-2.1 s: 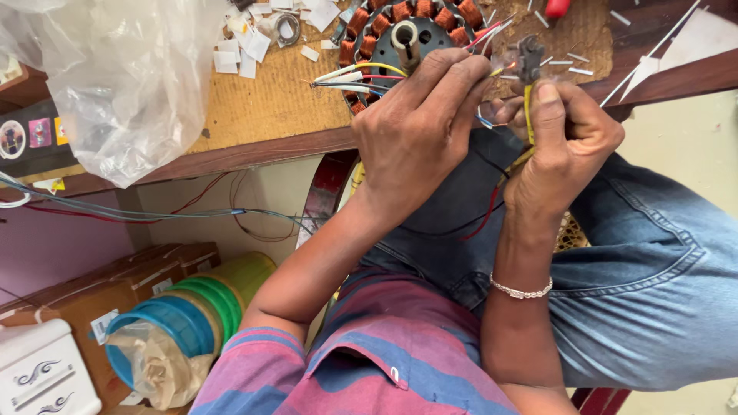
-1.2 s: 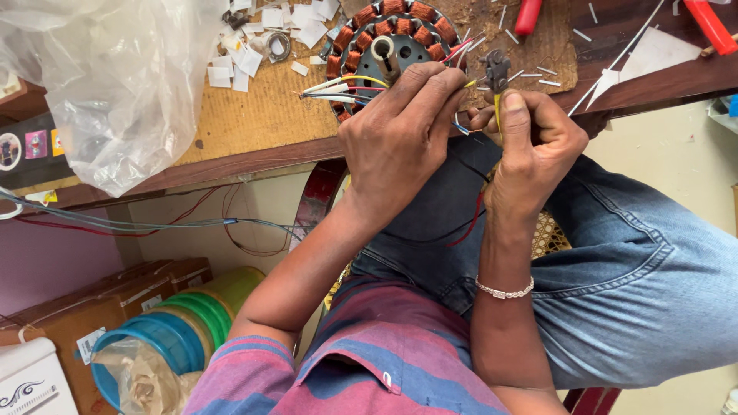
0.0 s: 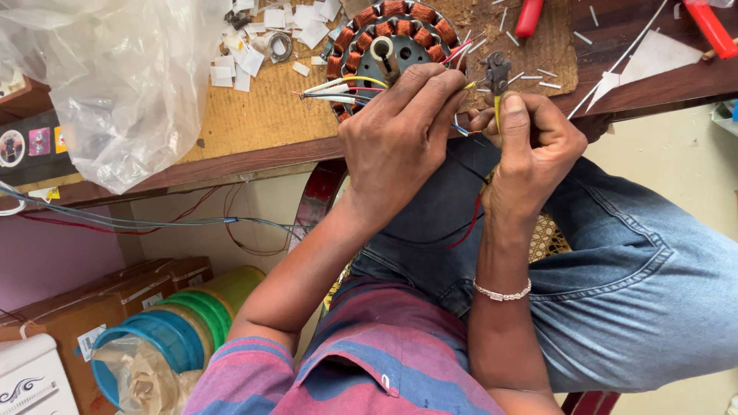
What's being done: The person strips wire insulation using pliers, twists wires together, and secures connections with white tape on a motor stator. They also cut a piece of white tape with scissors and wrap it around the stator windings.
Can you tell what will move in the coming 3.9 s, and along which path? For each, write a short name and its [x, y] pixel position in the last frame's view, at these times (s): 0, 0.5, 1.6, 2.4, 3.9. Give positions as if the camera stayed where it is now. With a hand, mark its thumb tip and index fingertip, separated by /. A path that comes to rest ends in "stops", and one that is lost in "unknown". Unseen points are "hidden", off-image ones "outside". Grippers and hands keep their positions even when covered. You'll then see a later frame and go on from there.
yellow-handled pliers: [497, 99] [494, 99] [494, 98] [516, 91] [549, 79]
left hand: [463, 94]/[457, 77] [460, 94]/[456, 75] [458, 92]/[455, 76] [462, 96]/[453, 56] [459, 106]/[490, 78]
right hand: [512, 95]/[495, 105] [509, 94]/[492, 102] [508, 93]/[491, 104] [533, 93]/[510, 101] [566, 83]/[544, 78]

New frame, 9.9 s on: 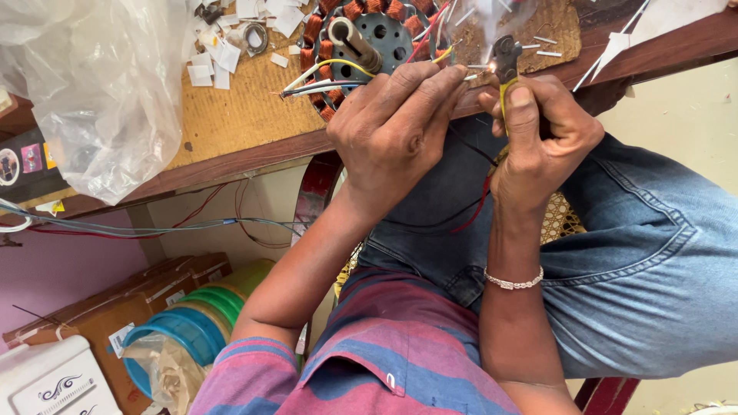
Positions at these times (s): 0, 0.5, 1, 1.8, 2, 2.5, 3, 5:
yellow-handled pliers: [505, 84] [504, 84] [504, 83] [524, 78] [525, 74] [544, 70] [547, 67] [570, 60]
copper-wound motor stator with coloured leads: [374, 46] [372, 47] [371, 48] [371, 45] [384, 61] stops
left hand: [453, 86]/[453, 67] [451, 88]/[453, 67] [453, 88]/[451, 66] [453, 98]/[442, 77] [415, 83]/[405, 56] [292, 69]/[284, 54] [318, 99]/[256, 53] [484, 2]/[452, 3]
right hand: [518, 83]/[501, 90] [517, 87]/[500, 91] [517, 86]/[499, 94] [538, 82]/[517, 79] [540, 77]/[519, 73] [559, 72]/[537, 66] [561, 69]/[541, 61] [585, 63]/[562, 54]

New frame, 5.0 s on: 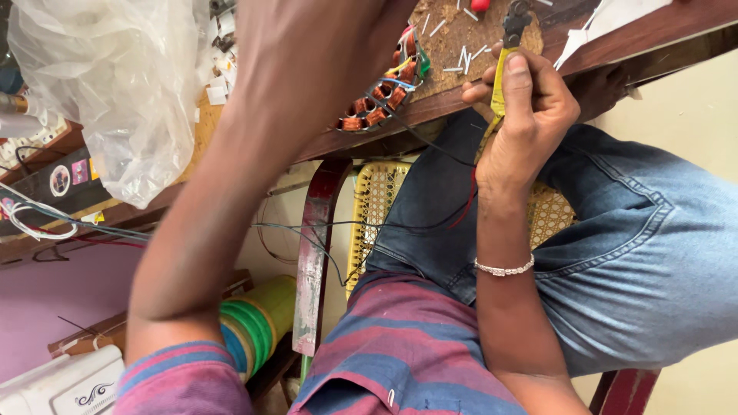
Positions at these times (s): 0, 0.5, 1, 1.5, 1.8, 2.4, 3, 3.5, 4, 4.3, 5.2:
yellow-handled pliers: [505, 58] [479, 54] [423, 15] [421, 10] [424, 18] [424, 20] [422, 21] stops
copper-wound motor stator with coloured leads: [367, 75] [346, 52] [330, 49] [333, 44] [331, 42] [329, 43] [329, 43] [327, 43] [323, 44] [321, 43] [309, 46]
left hand: [399, 6]/[376, 8] [394, 41]/[379, 34] [383, 42]/[374, 34] [386, 44]/[376, 33] [385, 41]/[375, 31] [387, 42]/[376, 35] [388, 42]/[377, 33] [388, 43]/[377, 37] [386, 42]/[377, 38] [385, 42]/[375, 39] [374, 50]/[363, 30]
right hand: [517, 59]/[499, 54] [513, 50]/[502, 45] [460, 19]/[457, 21] [454, 26]/[464, 23] [454, 34]/[463, 28] [453, 35]/[460, 28] [450, 36]/[458, 28] [451, 35]/[457, 28] [448, 36]/[454, 30] [445, 35]/[453, 29] [452, 27]/[450, 27]

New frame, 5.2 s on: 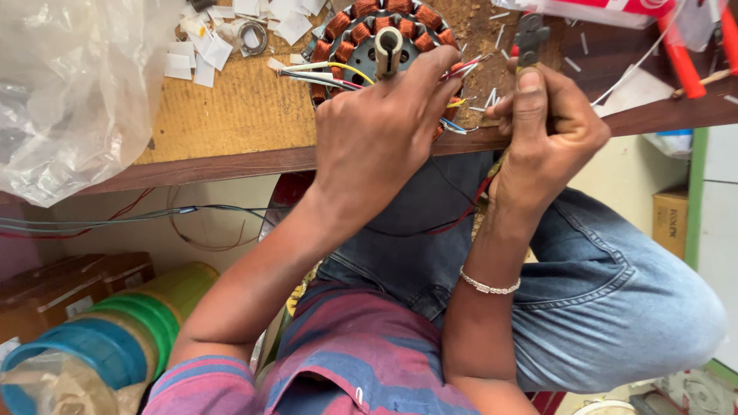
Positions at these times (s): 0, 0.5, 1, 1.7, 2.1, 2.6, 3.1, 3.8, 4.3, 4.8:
yellow-handled pliers: [526, 67] outside outside stops
copper-wound motor stator with coloured leads: [386, 63] [315, 88] [315, 88] [368, 68] [361, 55] [353, 27] [370, 34] [352, 34] [359, 29] [360, 43]
left hand: [456, 85]/[450, 56] [181, 145]/[172, 137] [251, 102]/[213, 55] [274, 48]/[293, 37] [234, 42]/[291, 45] [206, 46]/[281, 57] [198, 50]/[282, 60] [165, 65]/[276, 70] [146, 89]/[266, 75] [142, 95]/[266, 79]
right hand: [530, 72]/[519, 66] outside outside [657, 211]/[665, 204] [611, 94]/[617, 71] [530, 37]/[544, 23] [519, 35]/[537, 23] [495, 42]/[499, 26] [506, 32]/[529, 14] [501, 46]/[513, 30]

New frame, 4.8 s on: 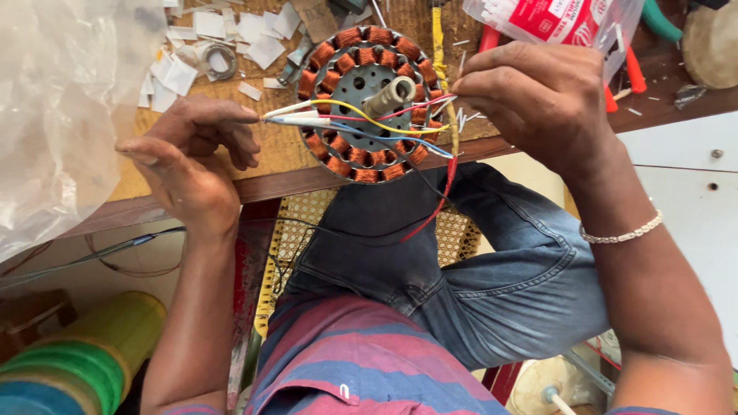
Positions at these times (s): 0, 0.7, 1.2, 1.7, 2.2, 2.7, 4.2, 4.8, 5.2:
copper-wound motor stator with coloured leads: [369, 105] [369, 114] [366, 112] [365, 96] [373, 100] [374, 92] [368, 106] [414, 73] [392, 98]
thin black lead wire: [371, 236] [371, 236] [371, 236] [372, 248] [377, 254] [372, 257] [421, 261] stops
left hand: [131, 155]/[246, 127] [243, 96]/[271, 100] [244, 128]/[251, 116] [229, 111]/[249, 113] [282, 166]/[269, 167] [252, 134]/[251, 113] [250, 220]/[233, 194] [324, 97]/[334, 77] [312, 132]/[295, 96]
right hand: [464, 97]/[475, 85] [486, 218]/[488, 204] [278, 157]/[257, 126] [270, 136]/[264, 127] [278, 132]/[275, 121] [276, 129]/[270, 120] [548, 184]/[539, 182] [533, 210]/[529, 202] [522, 189]/[515, 182]

